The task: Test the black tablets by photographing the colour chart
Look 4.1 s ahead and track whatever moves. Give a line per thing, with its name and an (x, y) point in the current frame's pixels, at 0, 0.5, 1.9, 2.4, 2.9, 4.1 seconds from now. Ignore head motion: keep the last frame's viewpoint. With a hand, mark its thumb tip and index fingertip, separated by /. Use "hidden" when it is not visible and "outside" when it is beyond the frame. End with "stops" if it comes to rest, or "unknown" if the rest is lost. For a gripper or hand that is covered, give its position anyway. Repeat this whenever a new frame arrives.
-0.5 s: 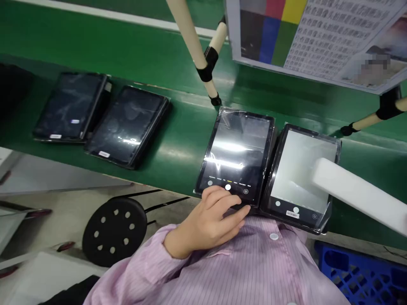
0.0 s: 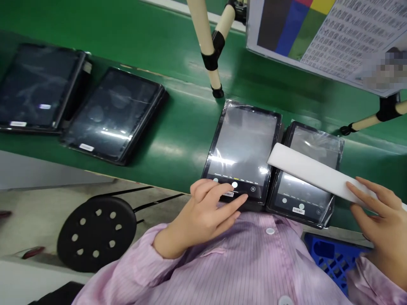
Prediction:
white foam strip: (337, 183) (364, 187) (396, 223) stops
black tablet: (244, 152) (244, 152) (252, 153) (293, 144) hidden hidden
left hand: (234, 205)/(244, 198) (245, 205)/(250, 190) (235, 152)/(227, 143) (211, 192)/(221, 141) unknown
right hand: (352, 197)/(348, 184) (359, 210)/(368, 199) (276, 198)/(266, 187) (363, 195)/(363, 148) unknown

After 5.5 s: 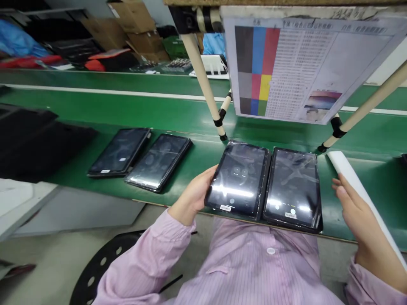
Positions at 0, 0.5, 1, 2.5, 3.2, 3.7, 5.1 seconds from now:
black tablet: (293, 188) (293, 188) (293, 188) (285, 127) (275, 148) (284, 168) (291, 188)
left hand: (223, 169)/(227, 166) (268, 210)/(272, 192) (284, 214)/(273, 182) (265, 198)/(207, 156) (216, 180)/(216, 154) (240, 183)/(238, 163) (232, 180)/(235, 174)

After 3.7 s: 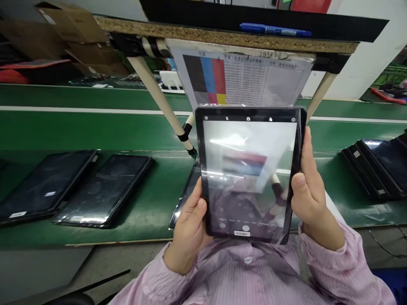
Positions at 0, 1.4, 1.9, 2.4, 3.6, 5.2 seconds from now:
black tablet: (249, 174) (261, 192) (261, 192) (261, 192) (209, 190) outside
left hand: (203, 196)/(202, 176) (201, 194)/(206, 188) (212, 196)/(218, 191) (188, 193)/(187, 179) (186, 184)/(191, 179) (297, 223)/(302, 212)

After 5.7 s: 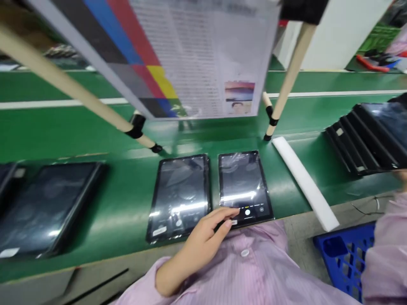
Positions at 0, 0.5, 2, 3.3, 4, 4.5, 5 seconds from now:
black tablet: (181, 197) (181, 197) (186, 135) (168, 180) (177, 197) (172, 201) (172, 201)
left hand: (230, 220)/(240, 216) (154, 215)/(153, 203) (188, 215)/(62, 184) (87, 214)/(86, 184) (147, 194)/(155, 181) (228, 215)/(225, 192) (218, 206)/(210, 180)

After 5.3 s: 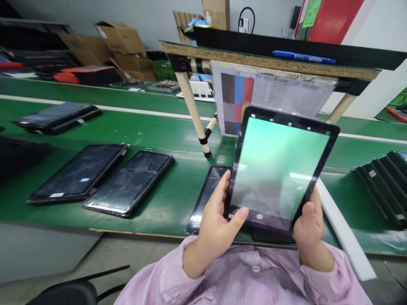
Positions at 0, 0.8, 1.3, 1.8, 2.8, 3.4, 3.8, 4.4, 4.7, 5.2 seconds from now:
black tablet: (278, 169) (261, 149) (255, 149) (257, 185) (272, 204) (272, 204) (272, 204) (274, 204) (269, 200) (218, 199)
left hand: (246, 207)/(226, 174) (248, 206)/(204, 172) (241, 207)/(204, 172) (219, 192)/(215, 174) (235, 210)/(237, 194) (216, 203)/(218, 192) (223, 206)/(229, 199) (263, 218)/(258, 198) (255, 213)/(252, 189) (197, 195)/(196, 187)
right hand: (309, 198)/(305, 173) (294, 171)/(267, 158) (292, 173)/(265, 156) (308, 190)/(310, 142) (279, 201)/(272, 196) (293, 206)/(283, 203) (298, 207)/(288, 200) (305, 196)/(296, 188) (302, 197)/(289, 185) (244, 194)/(245, 184)

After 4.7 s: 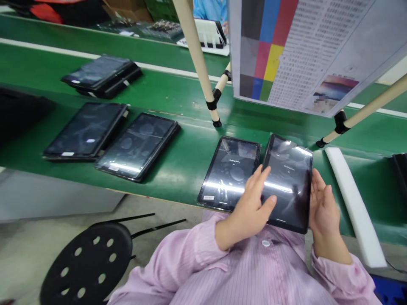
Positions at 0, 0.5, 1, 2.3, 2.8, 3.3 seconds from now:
black tablet: (286, 182) (229, 174) (252, 177) outside outside outside
left hand: (271, 195)/(268, 168) (206, 168)/(205, 159) (233, 177)/(229, 164) (287, 167)/(286, 164) (289, 172)/(286, 172) (288, 172)/(285, 174)
right hand: (327, 184)/(310, 168) (258, 172)/(258, 161) (286, 181)/(281, 163) outside unknown

